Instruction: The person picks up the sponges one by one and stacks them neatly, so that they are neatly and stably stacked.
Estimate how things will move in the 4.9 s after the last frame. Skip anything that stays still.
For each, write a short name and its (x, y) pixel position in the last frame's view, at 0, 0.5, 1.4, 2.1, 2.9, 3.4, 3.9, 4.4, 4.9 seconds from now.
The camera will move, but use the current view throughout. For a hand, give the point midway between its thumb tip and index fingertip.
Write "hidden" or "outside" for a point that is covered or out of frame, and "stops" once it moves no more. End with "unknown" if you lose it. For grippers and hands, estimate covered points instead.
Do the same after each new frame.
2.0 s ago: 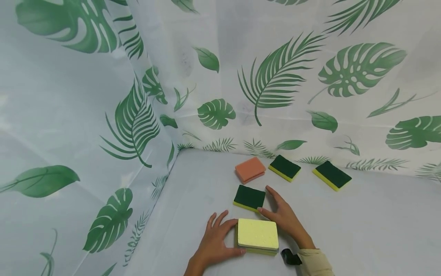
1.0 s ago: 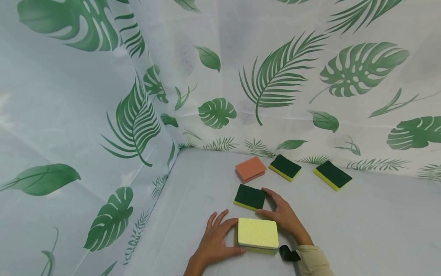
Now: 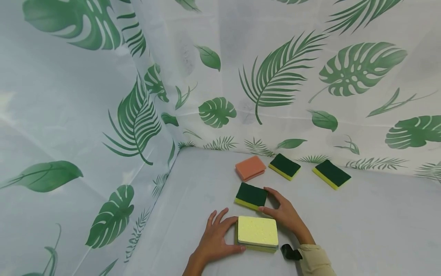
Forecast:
green and yellow sponge: (251, 196) (254, 197) (256, 196) (257, 205) (259, 220) (259, 225) stops
right hand: (268, 196) (271, 197) (275, 197) (275, 206) (276, 218) (277, 223) (277, 224) (278, 220) (297, 204)

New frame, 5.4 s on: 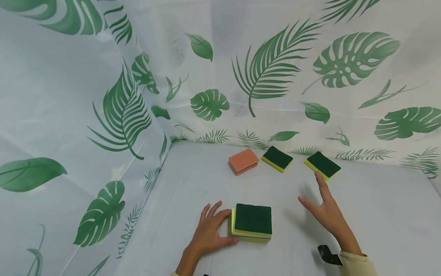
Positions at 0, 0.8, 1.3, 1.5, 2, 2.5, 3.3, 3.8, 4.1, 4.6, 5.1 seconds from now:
green and yellow sponge: (322, 165) (322, 165) (322, 165) (322, 165) (322, 164) (321, 164) (320, 167) (315, 166) (310, 166) (298, 165) (286, 170)
right hand: (314, 182) (334, 170) (342, 168) (342, 167) (340, 167) (338, 169) (336, 171) (330, 170) (326, 169) (314, 168) (301, 173)

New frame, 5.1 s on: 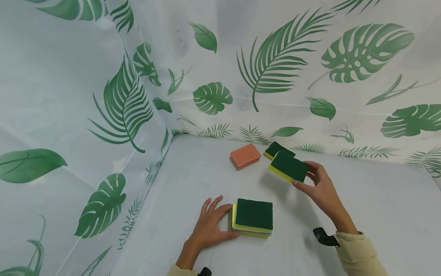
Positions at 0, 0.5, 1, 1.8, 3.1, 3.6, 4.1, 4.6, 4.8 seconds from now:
green and yellow sponge: (289, 167) (278, 176) (265, 193) (258, 208) stops
right hand: (305, 170) (295, 180) (282, 194) (273, 207) (273, 206) (291, 191) (304, 179) (306, 171) (306, 169)

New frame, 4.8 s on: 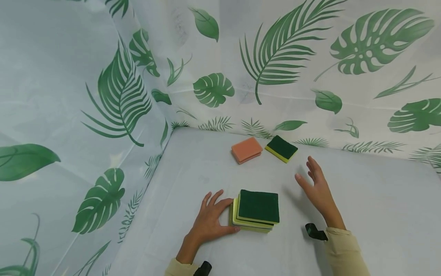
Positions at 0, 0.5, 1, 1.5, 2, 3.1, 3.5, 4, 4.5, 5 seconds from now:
right hand: (309, 164) (306, 156) (301, 152) (299, 149) (298, 150) (297, 151) (297, 152) (299, 151) (299, 154) (299, 156)

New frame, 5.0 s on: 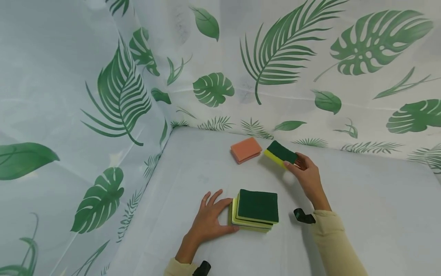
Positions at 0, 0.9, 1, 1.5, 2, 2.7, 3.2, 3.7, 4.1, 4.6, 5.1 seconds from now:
green and yellow sponge: (280, 155) (276, 162) (275, 163) (272, 174) (267, 186) (263, 198) stops
right hand: (298, 156) (294, 164) (293, 165) (292, 175) (287, 187) (282, 197) (281, 199) (280, 200) (279, 199) (283, 194) (301, 180)

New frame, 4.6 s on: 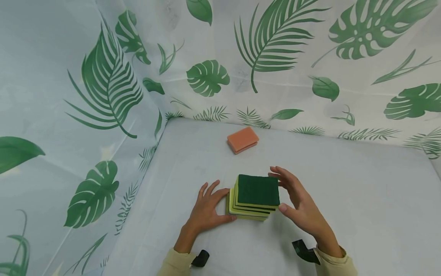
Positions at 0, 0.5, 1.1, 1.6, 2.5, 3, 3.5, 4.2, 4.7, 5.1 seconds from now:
right hand: (280, 184) (299, 170) (303, 161) (295, 153) (278, 141) (267, 136) (258, 135) (254, 136) stops

